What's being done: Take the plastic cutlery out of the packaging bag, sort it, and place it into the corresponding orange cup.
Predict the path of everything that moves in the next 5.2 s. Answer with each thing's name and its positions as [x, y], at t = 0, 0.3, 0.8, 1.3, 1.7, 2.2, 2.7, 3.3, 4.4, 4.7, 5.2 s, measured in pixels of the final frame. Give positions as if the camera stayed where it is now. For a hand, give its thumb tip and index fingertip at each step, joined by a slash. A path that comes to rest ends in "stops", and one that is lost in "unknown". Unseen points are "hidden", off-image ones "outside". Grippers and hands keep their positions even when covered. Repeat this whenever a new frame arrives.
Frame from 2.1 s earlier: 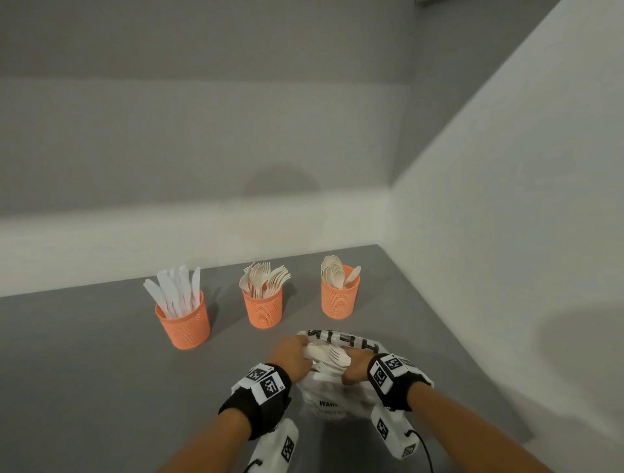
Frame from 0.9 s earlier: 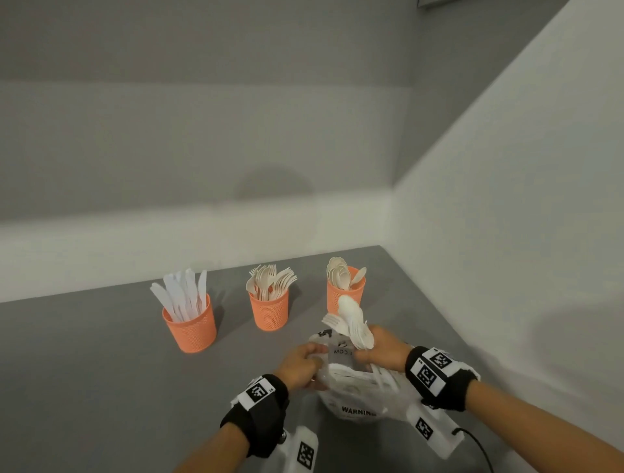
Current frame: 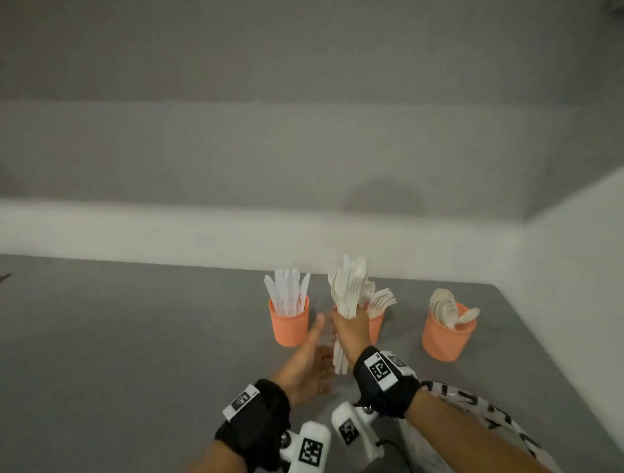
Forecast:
bunch of white plastic cutlery: [346, 310] [313, 320] [320, 329] [327, 335] [336, 326] [348, 327] [354, 325] [371, 312] [325, 312] [327, 310] [341, 327]
white plastic knife: hidden hidden hidden hidden hidden [329, 308] [286, 306] [282, 266] hidden hidden hidden
left hand: [323, 314]/[351, 350] [335, 320]/[329, 312] [338, 311]/[343, 317] [337, 311]/[340, 317] [339, 303]/[329, 301] [334, 311]/[325, 321] [283, 274]/[285, 277] [289, 241]/[293, 271] [337, 297]/[338, 297] [348, 283]/[325, 287] [328, 285]/[319, 292]
right hand: [330, 313]/[330, 310] [302, 336]/[301, 322] [302, 338]/[309, 345] [308, 351]/[303, 340] [320, 334]/[319, 336] [322, 329]/[325, 330] [341, 309]/[334, 327] [350, 304]/[351, 321] [305, 324]/[304, 334] [321, 323]/[316, 328] [320, 321]/[320, 323]

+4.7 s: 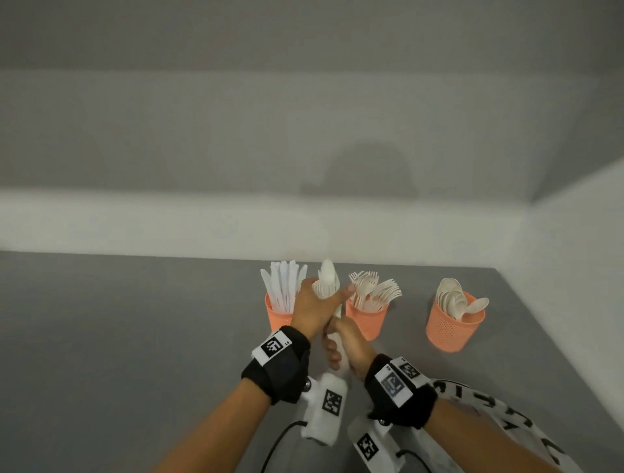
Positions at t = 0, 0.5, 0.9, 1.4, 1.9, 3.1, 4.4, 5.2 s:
bunch of white plastic cutlery: [331, 310] [348, 329] [349, 329] [356, 320] [364, 321] [343, 311] [349, 336] [355, 320]
white plastic knife: hidden hidden [335, 312] [274, 274] [283, 280] hidden hidden hidden
left hand: [354, 281]/[327, 284] [332, 282]/[322, 291] [312, 265]/[315, 277] [266, 242]/[266, 240] [287, 278]/[282, 267] [341, 292]/[339, 292] [353, 301]/[351, 323] [330, 299]/[337, 308]
right hand: [325, 324]/[320, 330] [325, 323]/[324, 325] [341, 305]/[329, 330] [345, 306]/[331, 316] [351, 306]/[338, 316] [329, 318]/[324, 308] [328, 332]/[327, 347] [349, 310]/[340, 318]

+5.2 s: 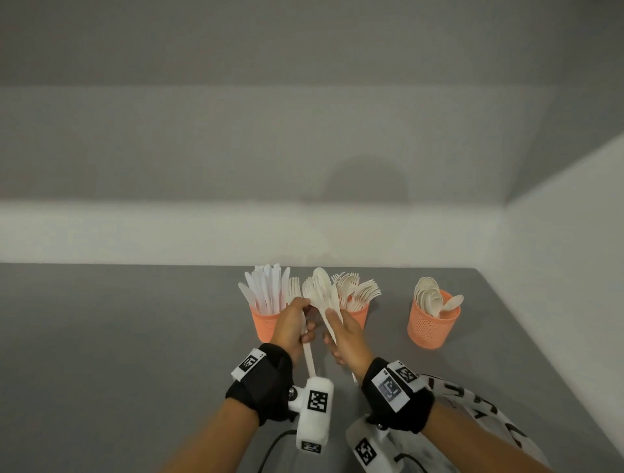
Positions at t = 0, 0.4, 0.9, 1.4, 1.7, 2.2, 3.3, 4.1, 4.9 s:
clear plastic packaging bag with black lettering: [468, 419] [468, 419] [468, 419] [468, 419] [468, 419] [468, 419] [468, 419] [468, 419] [446, 437]
bunch of white plastic cutlery: [332, 317] [331, 310] [341, 312] [330, 309] [332, 297] [416, 274] [443, 303] hidden hidden
small bunch of plastic forks: [301, 327] [309, 317] [296, 316] [300, 298] [308, 284] [318, 268] [351, 286] hidden hidden
left hand: [308, 298]/[315, 306] [324, 285]/[331, 302] [290, 291]/[299, 295] [315, 291]/[314, 307] [330, 282]/[325, 289] [333, 242]/[336, 258] [362, 284]/[364, 270] [382, 278]/[357, 254] [398, 407]/[408, 381]
right hand: [327, 308]/[318, 316] [322, 310]/[320, 305] [339, 309]/[329, 313] [327, 314]/[322, 311] [338, 300]/[330, 294] [419, 258]/[415, 251] [454, 297]/[441, 289] [422, 288]/[434, 269] unknown

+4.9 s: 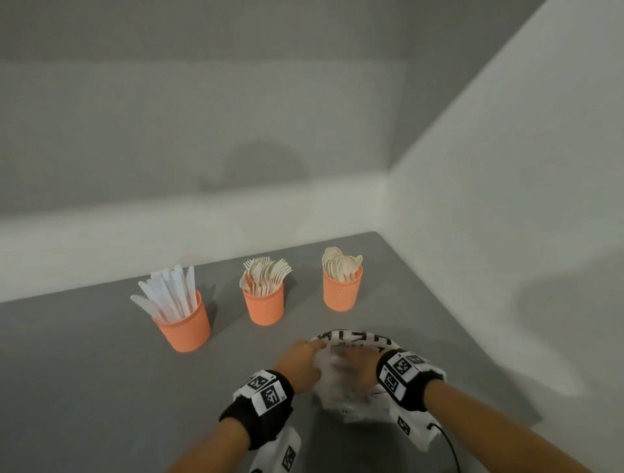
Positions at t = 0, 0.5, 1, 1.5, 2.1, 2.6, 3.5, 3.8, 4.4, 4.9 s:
clear plastic packaging bag with black lettering: [356, 380] [340, 381] [337, 378] [332, 370] [366, 338] stops
bunch of white plastic cutlery: hidden [324, 359] [323, 355] [328, 343] [327, 283] [240, 286] [217, 323] [224, 313] [236, 310] [236, 305]
few white plastic knives: hidden hidden hidden hidden hidden hidden hidden hidden [206, 318] [208, 295]
left hand: [319, 369]/[326, 343] [294, 359]/[309, 332] [289, 357]/[302, 331] [290, 349]/[298, 326] [296, 312]/[311, 320] [212, 302]/[257, 308] [233, 295]/[242, 305] [205, 288]/[204, 307] [195, 293]/[194, 303] [220, 280]/[221, 286]

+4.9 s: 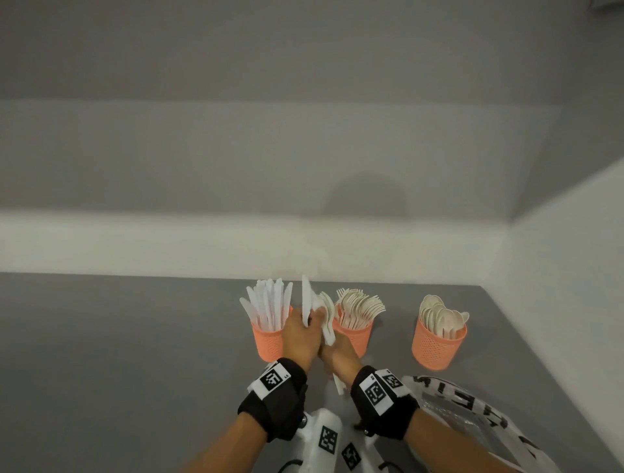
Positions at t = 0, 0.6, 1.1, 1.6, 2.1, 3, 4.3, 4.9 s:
bunch of white plastic cutlery: [329, 334] [323, 347] [327, 341] [353, 331] [358, 333] [363, 347] stops
few white plastic knives: [306, 317] [293, 336] [288, 329] [254, 272] [270, 290] hidden hidden hidden
small bunch of plastic forks: hidden hidden hidden hidden hidden [308, 325] [319, 321] [323, 323]
left hand: [320, 306]/[319, 312] [331, 309]/[318, 330] [307, 288]/[310, 307] [261, 250]/[264, 277] [283, 287]/[289, 296] [303, 298]/[313, 299] [336, 324]/[335, 318] [347, 318]/[337, 307]
right hand: [313, 339]/[305, 338] [300, 340]/[313, 359] [319, 351]/[319, 354] [339, 317]/[337, 335] [348, 320]/[333, 319] [348, 338]/[343, 339] [351, 332]/[360, 366] [353, 334]/[366, 372]

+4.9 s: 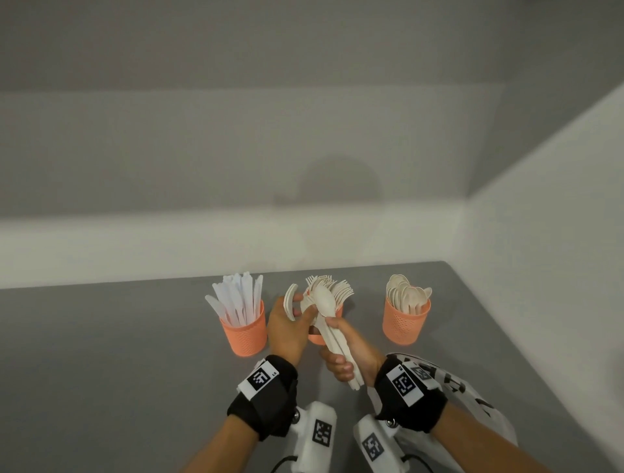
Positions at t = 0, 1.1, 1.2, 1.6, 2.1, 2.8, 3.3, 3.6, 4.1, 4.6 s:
clear plastic packaging bag with black lettering: [453, 405] [453, 405] [453, 405] [453, 405] [453, 405] [453, 405] [453, 405] [453, 405] [431, 424] [427, 412]
bunch of white plastic cutlery: [333, 334] [342, 308] [339, 311] [368, 274] [444, 276] [423, 290] hidden hidden hidden hidden
small bunch of plastic forks: [291, 312] [298, 322] [312, 320] [345, 267] [289, 269] [310, 289] hidden hidden hidden hidden
left hand: [314, 305]/[304, 295] [324, 289]/[325, 300] [343, 289]/[336, 296] [382, 261]/[362, 255] [283, 244]/[300, 267] [319, 279]/[314, 282] [334, 276]/[317, 274] [346, 288]/[319, 270] [392, 354]/[387, 357] [385, 402]/[392, 374]
right hand: [320, 319]/[334, 355] [333, 309]/[327, 310] [328, 313]/[324, 320] [358, 276]/[345, 273] [426, 268]/[438, 275] [411, 277]/[422, 275] [400, 275]/[398, 267] [386, 282]/[397, 269] [397, 386]/[402, 397] [422, 426]/[411, 387]

